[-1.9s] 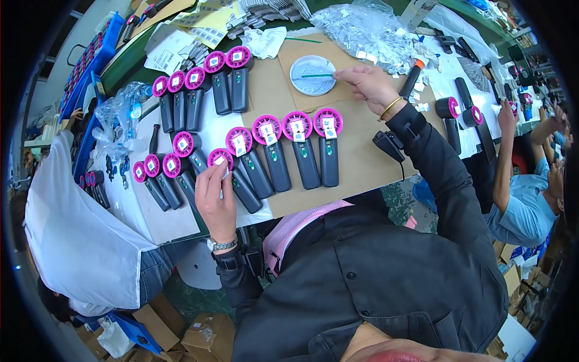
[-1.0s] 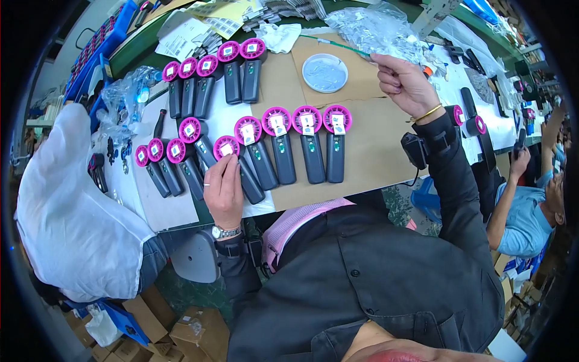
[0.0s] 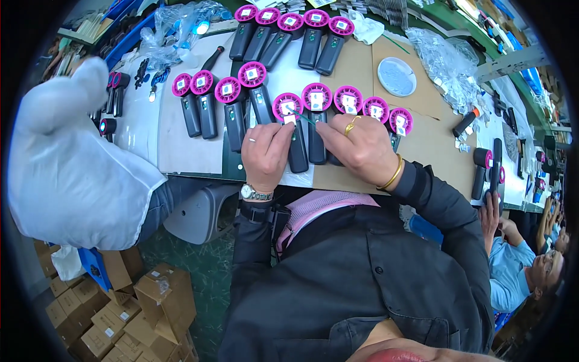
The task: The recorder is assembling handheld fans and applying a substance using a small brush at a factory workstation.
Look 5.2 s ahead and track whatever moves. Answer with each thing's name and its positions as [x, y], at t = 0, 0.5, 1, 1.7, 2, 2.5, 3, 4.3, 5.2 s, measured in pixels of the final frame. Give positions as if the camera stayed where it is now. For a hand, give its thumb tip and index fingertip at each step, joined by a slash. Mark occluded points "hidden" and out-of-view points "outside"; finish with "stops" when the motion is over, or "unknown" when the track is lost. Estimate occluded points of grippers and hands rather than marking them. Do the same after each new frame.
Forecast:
small green brush: [303, 118] [310, 122] [310, 131] [405, 92] stops
small square metal plate: hidden hidden hidden hidden hidden [470, 147] [458, 154] [414, 122] [401, 122]
left hand: [288, 133]/[289, 124] [287, 131]/[286, 124] [286, 128]/[274, 129] [292, 133]/[291, 130] [320, 131]/[321, 128] [358, 140]/[363, 135] [374, 134]/[381, 117] [383, 136]/[403, 95] [382, 133]/[407, 93]
right hand: [329, 137]/[321, 126] [343, 143]/[332, 129] [344, 149]/[331, 138] [419, 112]/[420, 107] [472, 144]/[472, 139] [464, 150]/[464, 146] [450, 151]/[444, 144] [402, 120]/[399, 114] [388, 121]/[395, 111]

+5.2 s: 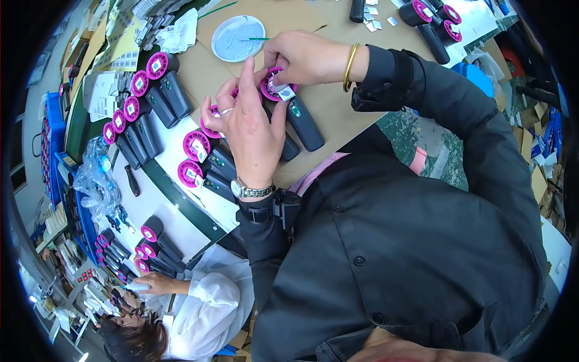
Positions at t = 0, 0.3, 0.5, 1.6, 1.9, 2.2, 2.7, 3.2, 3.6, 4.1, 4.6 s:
small square metal plate: hidden hidden hidden hidden hidden hidden hidden hidden hidden [359, 22] [245, 102]
left hand: [279, 102]/[249, 55] [280, 102]/[254, 60] [281, 102]/[256, 64] [236, 147]/[213, 137] [237, 149]/[219, 140] [232, 152]/[213, 143] [238, 150]/[221, 141] [248, 154]/[231, 143] [249, 147]/[231, 132] [255, 134]/[220, 107] [259, 123]/[217, 91]
right hand: [276, 83]/[275, 66] [275, 81]/[275, 66] [277, 84]/[279, 68] [365, 26]/[369, 28] [387, 35]/[388, 35] [406, 43]/[404, 41] [412, 27]/[407, 25] [434, 41]/[430, 38] [388, 27]/[386, 25] [364, 27]/[365, 22] [247, 94]/[250, 87]

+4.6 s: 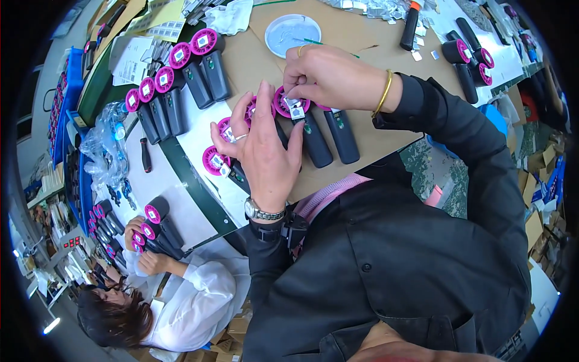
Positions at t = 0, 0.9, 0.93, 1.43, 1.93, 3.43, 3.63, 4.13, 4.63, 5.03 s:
left hand: [297, 124]/[267, 82] [293, 114]/[268, 86] [293, 115]/[269, 87] [291, 114]/[269, 92] [293, 119]/[266, 97] [276, 136]/[233, 101] [277, 135]/[234, 101] [276, 137]/[241, 103] [272, 137]/[247, 113] [257, 139]/[225, 116]
right hand: [293, 93]/[297, 87] [289, 95]/[281, 72] [288, 97]/[280, 75] [282, 95]/[280, 79] [322, 62]/[321, 53] [264, 112]/[263, 106] [264, 113]/[265, 107] [269, 110]/[270, 100] [259, 108]/[261, 96] [417, 43]/[417, 46]

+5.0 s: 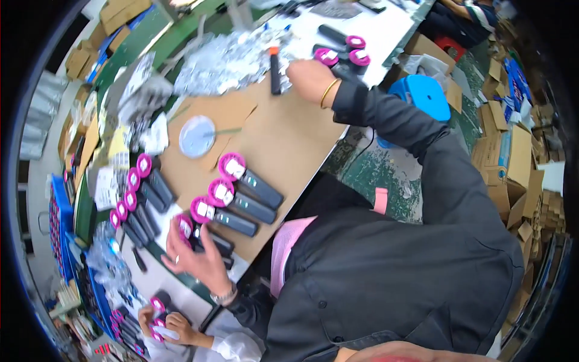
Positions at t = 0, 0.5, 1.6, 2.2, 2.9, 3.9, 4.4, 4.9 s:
small square metal plate: hidden hidden [181, 232] [186, 228] [190, 222] [184, 233] stops
left hand: [203, 230]/[174, 222] [189, 240]/[168, 242] [201, 238]/[164, 235] [201, 234]/[164, 230] [199, 233]/[169, 229] [195, 249]/[163, 247] [181, 270]/[171, 267] [182, 271]/[173, 267]
right hand: [286, 84]/[290, 86] [283, 90]/[283, 89] [180, 224]/[177, 221] [187, 222]/[183, 217] [192, 221]/[184, 203] [182, 173]/[184, 163] [285, 79]/[285, 77] [285, 86]/[285, 80]

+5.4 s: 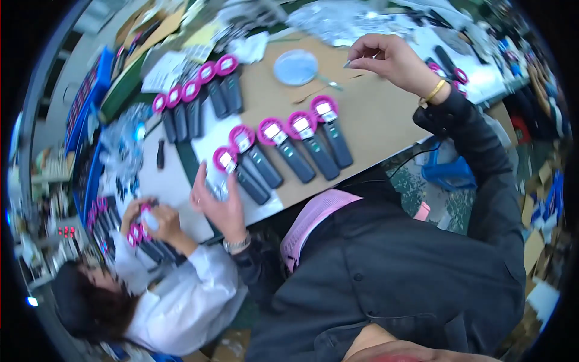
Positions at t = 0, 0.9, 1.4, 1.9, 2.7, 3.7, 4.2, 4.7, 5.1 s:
cloth-wrapped hammer with orange and black handle: [389, 42] [389, 42] [389, 42] [389, 42] [389, 42] [389, 42] [380, 41] [393, 38] [412, 44]
small square metal plate: [323, 108] [323, 108] [323, 108] [323, 108] [323, 108] [323, 108] [323, 108] [325, 107] [343, 113]
small square metal plate: [347, 65] [226, 160] [226, 162] [224, 161] stops
left hand: [230, 177]/[203, 167] [241, 171]/[204, 155] [240, 170]/[203, 155] [223, 169]/[200, 154] [301, 159]/[297, 165] [333, 162]/[314, 146] [324, 162]/[307, 141] [319, 156]/[303, 137] [332, 156]/[318, 132]
right hand: [352, 64]/[353, 61] [225, 156]/[224, 152] [225, 154]/[224, 147] [209, 152]/[210, 142] [353, 129]/[354, 137] [353, 76]/[360, 72] [357, 60]/[378, 47] [377, 40]/[378, 48] [411, 61]/[406, 66]

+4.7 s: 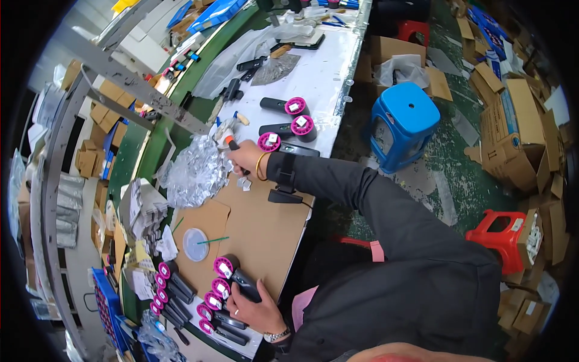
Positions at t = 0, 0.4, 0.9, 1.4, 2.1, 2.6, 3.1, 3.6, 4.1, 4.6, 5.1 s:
cloth-wrapped hammer with orange and black handle: [230, 141] [228, 152] [271, 237] [276, 241] [274, 229] [280, 236] [283, 237] [289, 227] [279, 230] [279, 231] [244, 264]
black handheld fan with pink head: [238, 278] [245, 277] [250, 273] [252, 274] [251, 273] [253, 274] [252, 274] [254, 273] [253, 271] [252, 271] [250, 285]
small square metal plate: [223, 267] [234, 263] [241, 262] [242, 262] [243, 262] [245, 264] [245, 262] [246, 261] [245, 260] [245, 259] hidden
left hand: [257, 288]/[234, 288] [263, 282]/[238, 280] [269, 276]/[246, 273] [270, 276]/[248, 272] [269, 276]/[247, 272] [270, 275]/[249, 272] [271, 275]/[250, 271] [271, 275]/[250, 271] [270, 275]/[249, 270] [271, 274]/[250, 271] [254, 291]/[235, 296]
right hand: [223, 158]/[229, 163] [238, 169]/[243, 173] [289, 240]/[263, 228] [302, 239]/[274, 242] [294, 235]/[267, 235] [299, 237]/[271, 240] [308, 229]/[281, 234] [303, 234]/[274, 239] [298, 235]/[268, 236] [298, 238]/[272, 235] [264, 261]/[240, 265]

